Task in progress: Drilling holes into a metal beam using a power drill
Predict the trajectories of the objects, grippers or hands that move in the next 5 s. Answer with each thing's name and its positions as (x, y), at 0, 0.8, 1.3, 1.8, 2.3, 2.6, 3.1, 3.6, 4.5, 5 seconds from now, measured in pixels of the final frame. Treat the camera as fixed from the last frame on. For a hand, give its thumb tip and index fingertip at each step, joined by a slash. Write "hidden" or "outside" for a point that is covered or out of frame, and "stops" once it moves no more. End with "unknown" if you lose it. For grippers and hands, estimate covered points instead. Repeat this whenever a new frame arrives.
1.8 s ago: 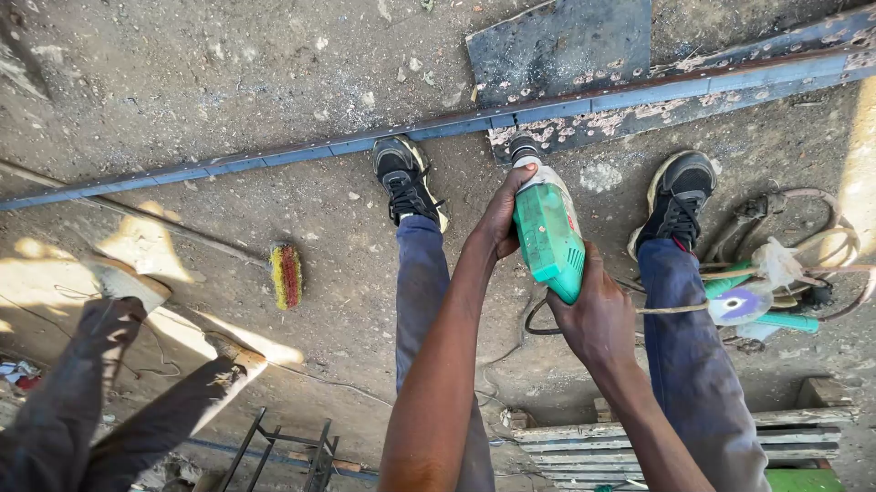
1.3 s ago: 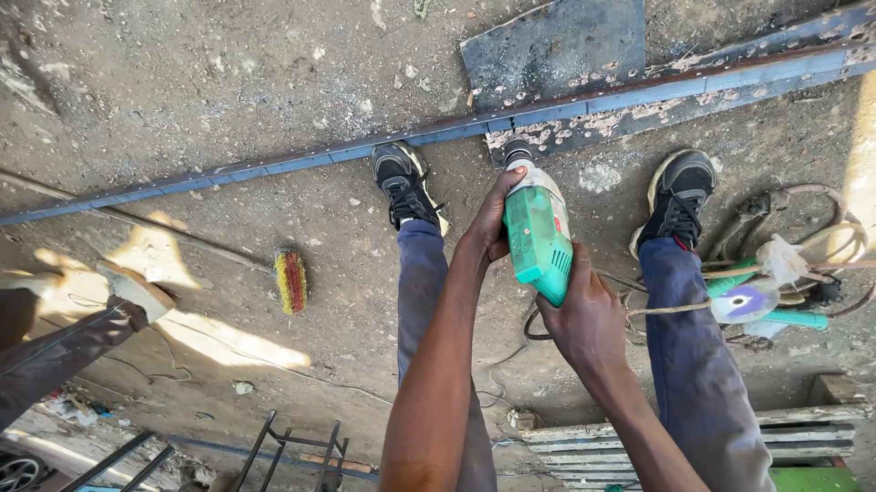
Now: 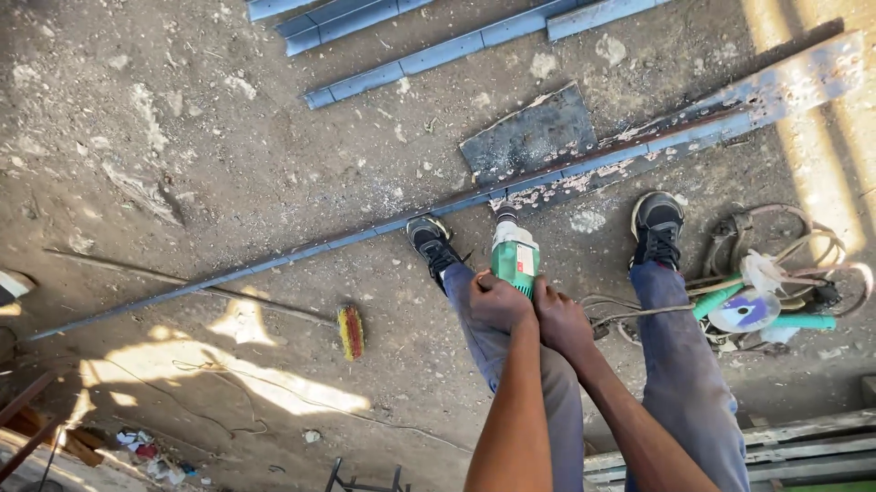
left hand: (483, 280)/(491, 271) (466, 264)/(478, 260) (494, 273)/(507, 262) (505, 268)/(518, 262) (491, 266)/(504, 258) (463, 276)/(480, 268) (475, 269)/(490, 263) stops
right hand: (539, 311)/(543, 281) (538, 330)/(537, 279) (522, 335)/(532, 285) (529, 334)/(540, 282) (526, 330)/(534, 279) (528, 326)/(527, 283) (543, 318)/(539, 273) (546, 317)/(538, 273) (546, 318)/(537, 270) (552, 313)/(540, 267)

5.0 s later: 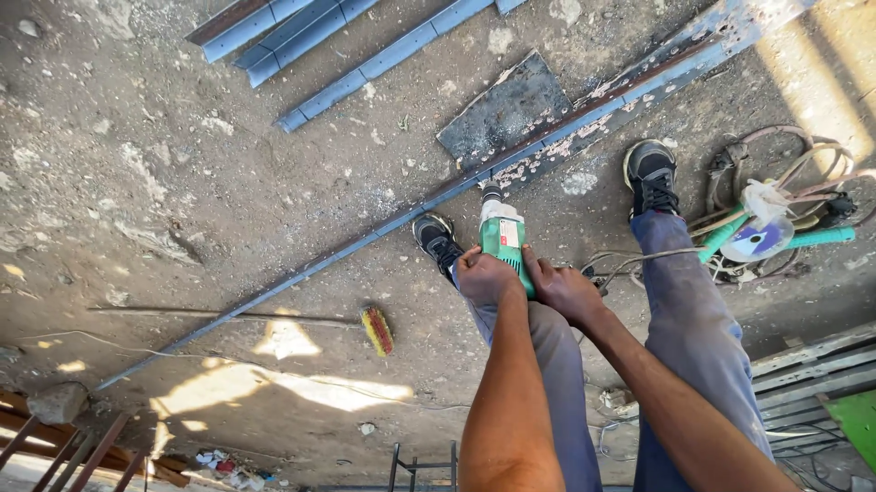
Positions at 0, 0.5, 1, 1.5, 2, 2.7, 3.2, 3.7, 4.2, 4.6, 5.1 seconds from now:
left hand: (469, 262)/(481, 250) (468, 261)/(479, 249) (468, 254)/(479, 243) (473, 247)/(484, 238) (461, 255)/(474, 245) (452, 255)/(465, 246) (462, 259)/(473, 252) (463, 262)/(475, 253) stops
right hand: (545, 289)/(526, 248) (545, 286)/(524, 248) (548, 282)/(524, 246) (558, 275)/(534, 238) (547, 292)/(522, 243) (535, 301)/(512, 253) (545, 299)/(522, 252) (551, 297)/(524, 251) (552, 294)/(523, 248) stops

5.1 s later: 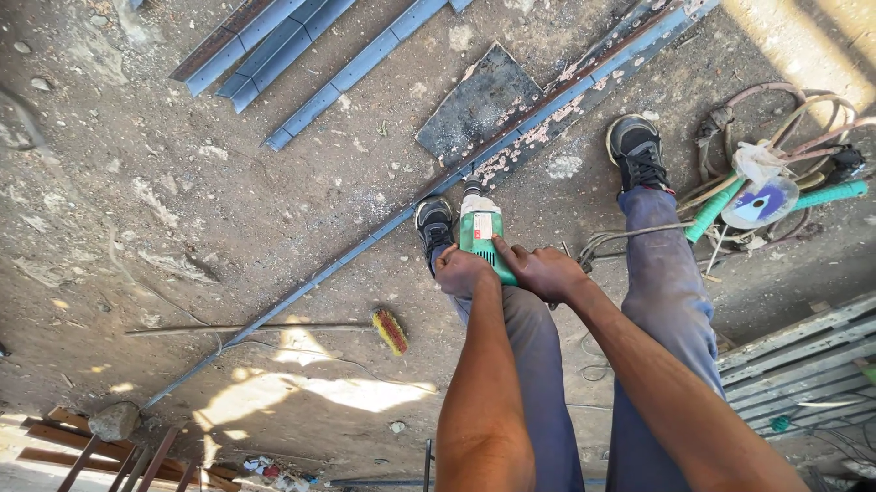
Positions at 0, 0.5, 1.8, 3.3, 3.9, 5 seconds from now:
green power drill: (480, 231) (482, 230) (522, 222) stops
left hand: (451, 258)/(459, 243) (450, 255)/(460, 243) (482, 237)/(493, 227) (494, 228)/(505, 217) (496, 233)/(504, 221) (501, 235)/(507, 223)
right hand: (530, 276)/(496, 238) (535, 271)/(499, 235) (555, 288)/(540, 231) stops

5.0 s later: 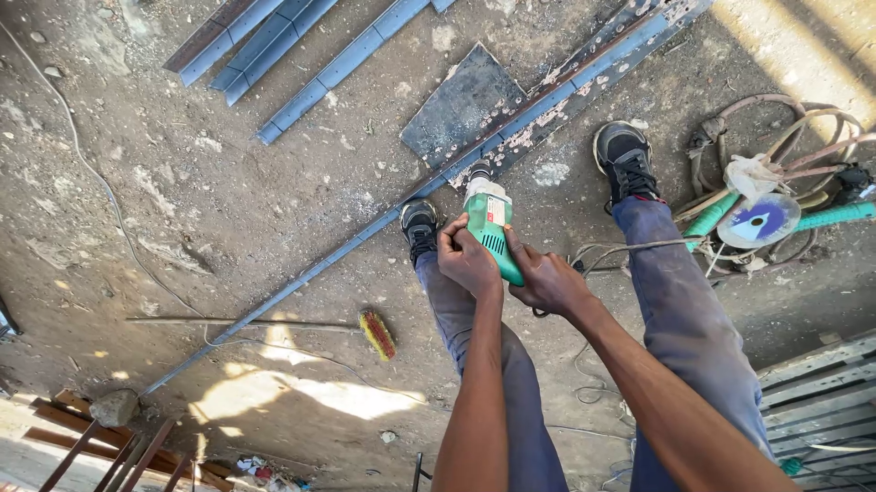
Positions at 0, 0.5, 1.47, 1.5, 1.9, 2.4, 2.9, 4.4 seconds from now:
right hand: (515, 289)/(507, 228) (521, 286)/(507, 225) (543, 265)/(510, 213) (543, 265)/(510, 213) (531, 267)/(499, 214) (525, 266)/(496, 215) stops

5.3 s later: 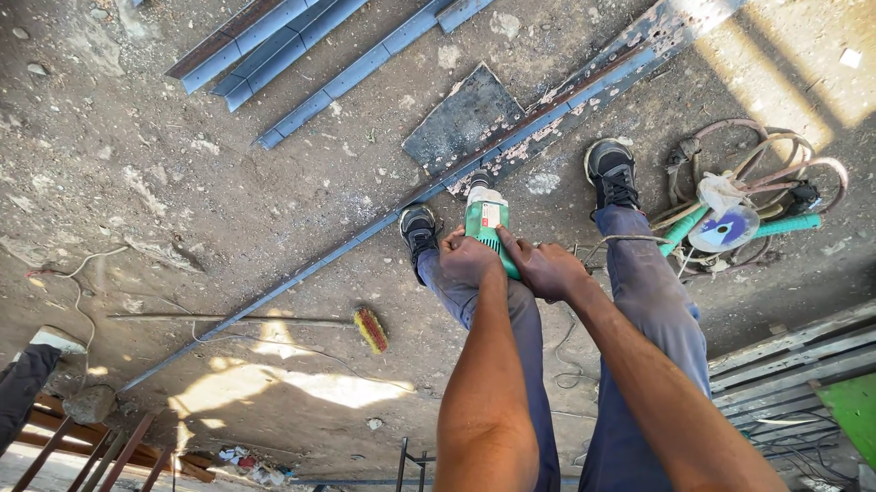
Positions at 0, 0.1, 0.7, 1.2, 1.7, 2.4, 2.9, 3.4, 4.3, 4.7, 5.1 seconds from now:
green power drill: (486, 223) (487, 222) (486, 223) (473, 241) (536, 275) (554, 217) (534, 209) (532, 208) (554, 199) stops
left hand: (457, 244)/(467, 231) (458, 245)/(467, 231) (457, 245)/(465, 232) (444, 237)/(447, 231) (540, 273)/(513, 257) (556, 218)/(540, 204) (535, 215)/(517, 202) (537, 211)/(520, 199) (546, 213)/(539, 196) stops
right hand: (530, 270)/(500, 227) (530, 270)/(501, 228) (529, 270)/(500, 228) (502, 280)/(485, 236) (555, 338)/(556, 276) (564, 282)/(579, 218) (551, 272)/(556, 212) (553, 265)/(557, 208) (572, 265)/(574, 204) stops

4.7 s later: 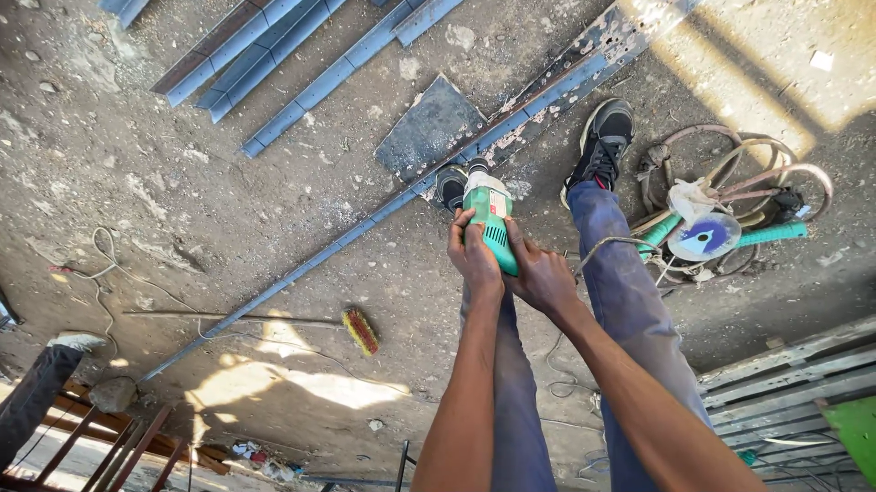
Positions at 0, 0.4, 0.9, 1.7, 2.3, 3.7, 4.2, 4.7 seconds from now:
green power drill: (489, 212) (483, 213) (479, 210) (476, 193) (472, 197) stops
left hand: (479, 226)/(475, 209) (477, 228)/(472, 212) (470, 222)/(468, 208) (449, 190)/(455, 189) (439, 198)/(447, 195) stops
right hand: (505, 278)/(506, 217) (503, 276)/(501, 218) (500, 274)/(499, 214) (507, 263)/(494, 200) (499, 262)/(487, 201) (501, 252)/(481, 205) (500, 257)/(481, 216) (506, 256)/(481, 203)

